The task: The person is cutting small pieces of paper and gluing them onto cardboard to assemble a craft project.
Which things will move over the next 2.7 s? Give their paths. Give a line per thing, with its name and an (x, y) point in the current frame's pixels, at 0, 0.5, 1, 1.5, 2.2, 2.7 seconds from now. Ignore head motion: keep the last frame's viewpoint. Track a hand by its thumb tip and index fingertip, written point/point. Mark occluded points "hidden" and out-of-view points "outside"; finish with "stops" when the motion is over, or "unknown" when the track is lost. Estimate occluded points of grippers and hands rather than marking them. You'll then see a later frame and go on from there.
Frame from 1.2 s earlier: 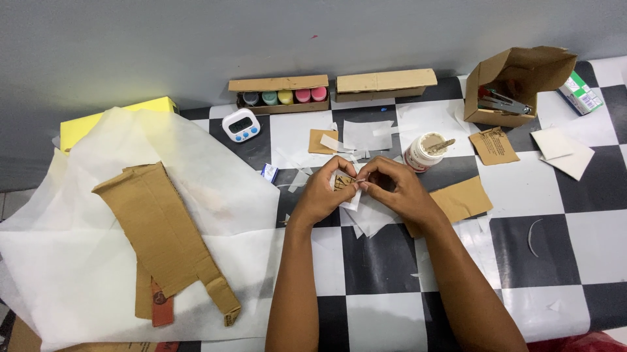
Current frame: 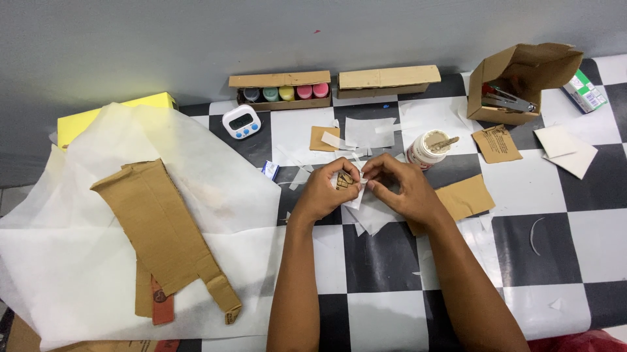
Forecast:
plain rectangular cardboard strip: (455, 201) (455, 201) (439, 221) (463, 213) (484, 204) (484, 204)
black-handled scissors: hidden (404, 212) (404, 212) (404, 212) (418, 226) (410, 227)
right hand: (367, 184)/(364, 173) (433, 209)/(430, 197) (429, 230)/(440, 206) (457, 227)/(459, 221) (446, 227)/(447, 219) (433, 241)/(433, 214)

